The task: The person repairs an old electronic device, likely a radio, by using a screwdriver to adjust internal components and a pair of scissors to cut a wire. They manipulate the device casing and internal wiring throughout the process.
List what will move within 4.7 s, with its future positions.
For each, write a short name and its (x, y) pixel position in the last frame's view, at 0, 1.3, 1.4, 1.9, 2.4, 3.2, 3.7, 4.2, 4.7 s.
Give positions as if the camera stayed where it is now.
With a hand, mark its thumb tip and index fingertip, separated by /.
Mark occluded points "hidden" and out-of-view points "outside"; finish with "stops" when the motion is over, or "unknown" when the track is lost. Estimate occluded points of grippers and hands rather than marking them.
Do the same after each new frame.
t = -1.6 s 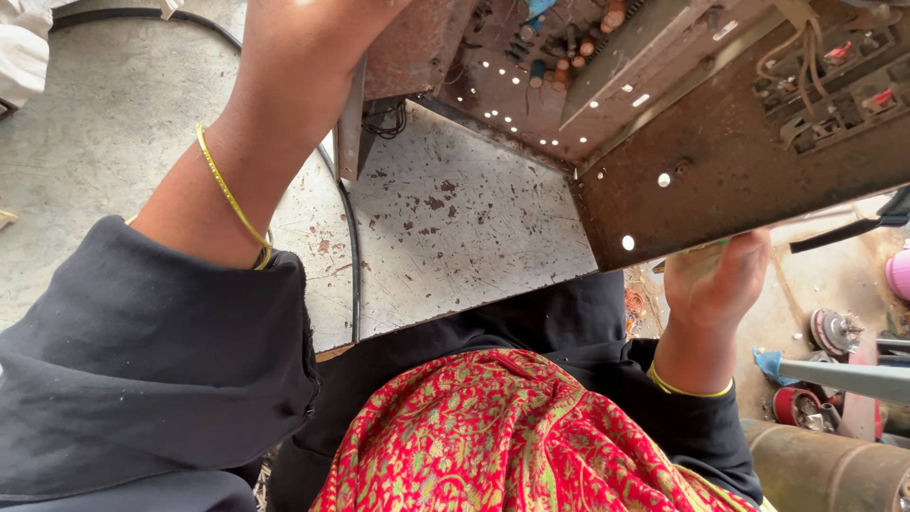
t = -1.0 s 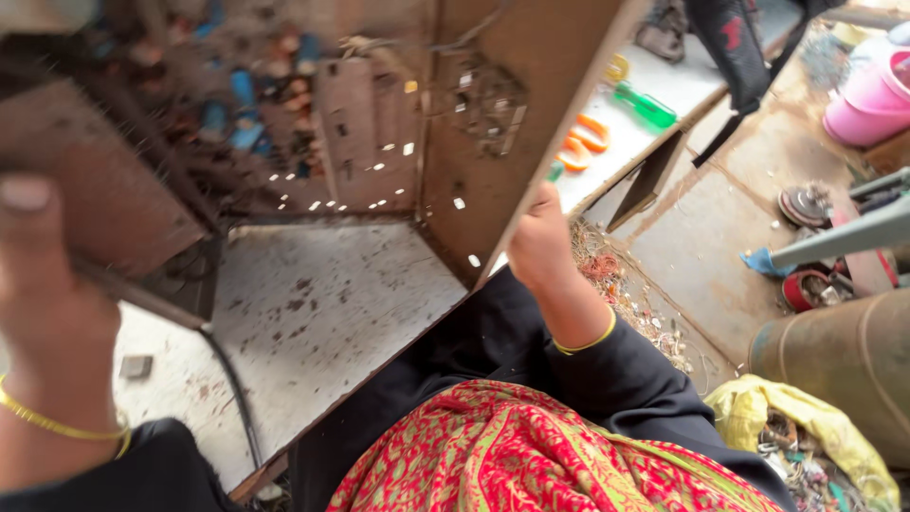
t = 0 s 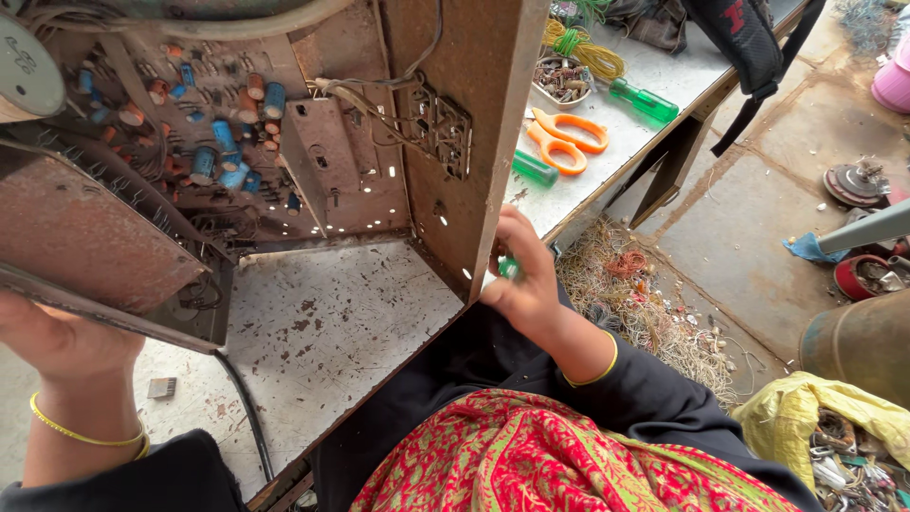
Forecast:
rusty metal cassette player chassis: (277, 142) (296, 140) (329, 135) (213, 149) (212, 143) (206, 141) (208, 138) (211, 141) (197, 146)
green-handled screwdriver: (508, 266) (508, 187) (522, 193) (489, 211) (484, 221) (487, 217) (490, 219) (489, 216) (486, 203)
left hand: outside/(66, 201) (83, 340)/(54, 254) (87, 326)/(64, 254) (134, 321)/(95, 239) (148, 353)/(98, 242) (152, 363)/(94, 250) (157, 366)/(98, 247) (149, 371)/(102, 252) (166, 367)/(30, 274)
right hand: (489, 289)/(475, 228) (469, 183)/(478, 175) (487, 187)/(495, 175) (453, 199)/(465, 167) (459, 213)/(466, 162) (466, 208)/(471, 159) (467, 209)/(470, 163) (468, 208)/(470, 163) (457, 191)/(465, 157)

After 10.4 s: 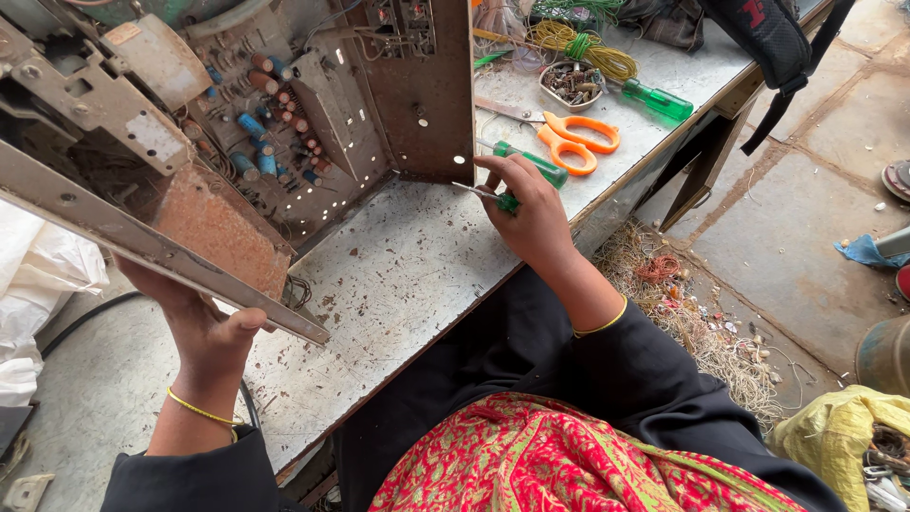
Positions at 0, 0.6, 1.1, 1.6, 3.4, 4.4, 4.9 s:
rusty metal cassette player chassis: (253, 128) (254, 127) (255, 127) (256, 119) (285, 157) stops
green-handled screwdriver: (505, 201) (507, 201) (511, 199) (512, 197) hidden (690, 429) (702, 433)
left hand: (261, 329)/(117, 250) (258, 328)/(119, 247) (261, 327)/(122, 243) (262, 321)/(127, 226) (381, 391)/(334, 385) (495, 424)/(482, 420) (575, 453)/(558, 447)
right hand: (479, 195)/(477, 159) (481, 193)/(481, 155) (488, 191)/(483, 156) (489, 186)/(482, 163) (707, 423)/(706, 408) (686, 434)/(683, 418) (693, 435)/(692, 415)

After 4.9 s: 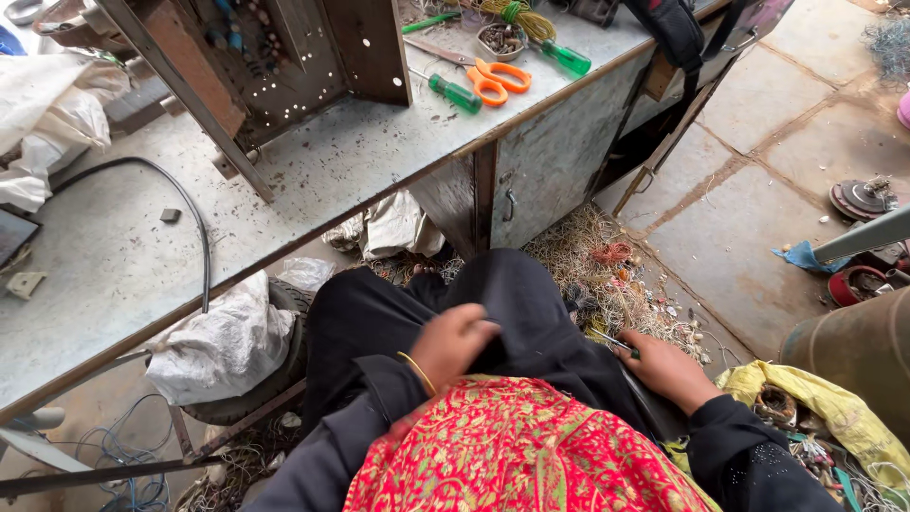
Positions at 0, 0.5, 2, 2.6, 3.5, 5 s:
rusty metal cassette player chassis: (263, 64) (263, 64) (197, 55) (363, 220) (410, 270) (386, 262)
green-handled screwdriver: (626, 351) (635, 330) (405, 24) (514, 229) (577, 258) (529, 217)
left hand: (493, 334)/(481, 334) (373, 256)/(333, 208) (173, 205)/(176, 166) (302, 309)/(270, 265) (352, 351)/(307, 299) (307, 340)/(247, 294)
right hand: (616, 351)/(619, 338) (622, 328)/(625, 311) (373, 14)/outside (482, 216)/(500, 219) (558, 257)/(575, 233) (525, 230)/(520, 194)

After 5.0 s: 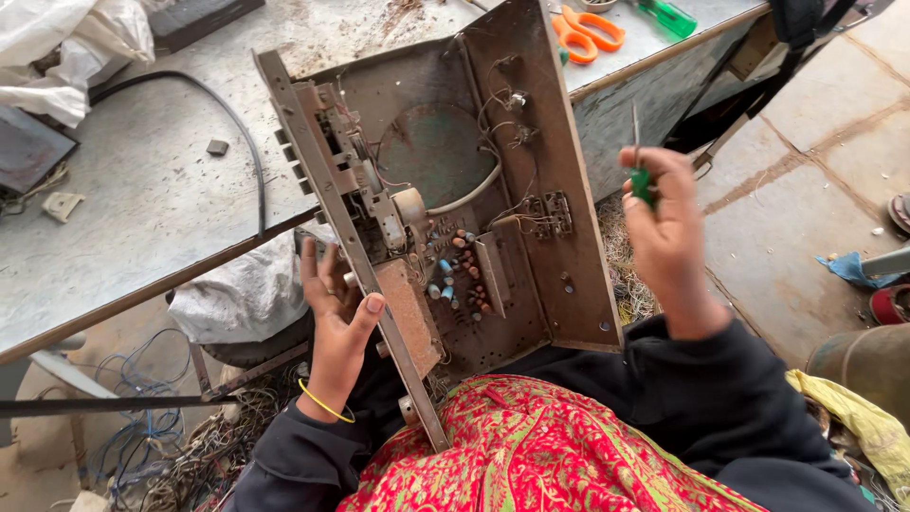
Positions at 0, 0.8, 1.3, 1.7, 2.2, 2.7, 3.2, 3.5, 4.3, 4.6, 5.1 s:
rusty metal cassette player chassis: (455, 220) (430, 229) (419, 200) (419, 202) (432, 221) (435, 225) (430, 212) (430, 214) (438, 220) (440, 214) (437, 207)
green-handled screwdriver: (641, 182) (538, 156) (466, 171) (465, 177) (459, 186) (459, 183) (453, 179) (451, 177) (361, 190) (420, 234) (507, 239)
left hand: (376, 297)/(305, 241) (384, 214)/(297, 163) (396, 211)/(323, 159) (394, 216)/(324, 163) (395, 220)/(328, 169) (352, 217)/(332, 179) (352, 210)/(334, 172) (354, 211)/(335, 172) (376, 217)/(385, 203) (395, 236)/(403, 216) (367, 243)/(355, 188)
right hand: (632, 197)/(636, 155) (529, 168)/(523, 153) (433, 187)/(466, 146) (431, 192)/(465, 154) (425, 202)/(460, 163) (428, 199)/(463, 166) (420, 192)/(456, 152) (419, 194)/(453, 151) (364, 238)/(338, 160) (379, 255)/(370, 198) (479, 234)/(489, 218)

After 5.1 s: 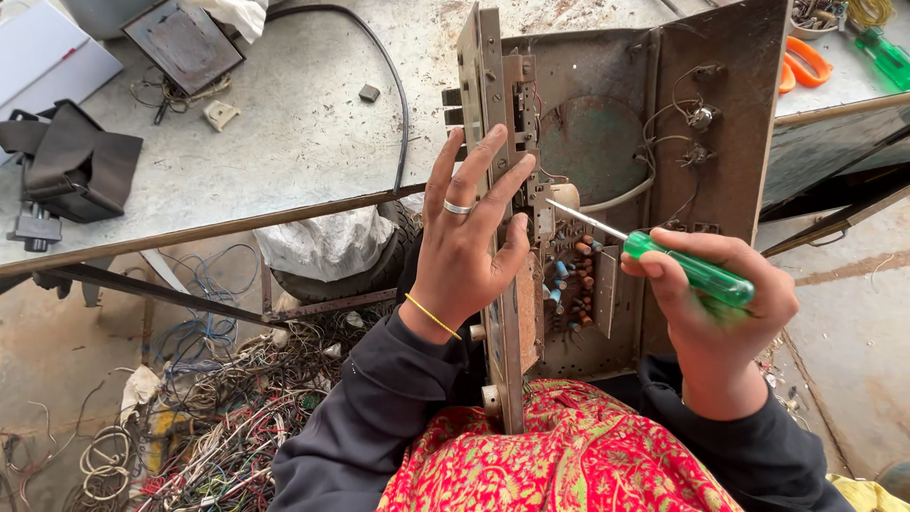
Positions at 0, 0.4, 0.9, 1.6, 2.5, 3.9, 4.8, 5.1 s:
rusty metal cassette player chassis: (604, 206) (602, 208) (600, 210) (591, 217) (596, 212) (603, 184) (597, 182) (612, 179)
green-handled screwdriver: (665, 260) (656, 230) (652, 213) (598, 173) (597, 213) (713, 39) hidden hidden
large translucent green screwdriver: (884, 55) (884, 55) (884, 55) (884, 55) (884, 55) (884, 55) outside (759, 259)
left hand: (514, 219)/(531, 164) (512, 222)/(526, 162) (516, 220)/(527, 161) (544, 190)/(549, 166) (551, 188)/(553, 180) (495, 166)/(485, 109) (508, 179)/(490, 116) (600, 320)/(596, 280)
right hand: (648, 248)/(659, 234) (635, 223)/(648, 207) (626, 192)/(643, 198) (548, 174)/(582, 164) (563, 234)/(578, 186) (804, 35)/(813, 20) outside (800, 253)/(777, 233)

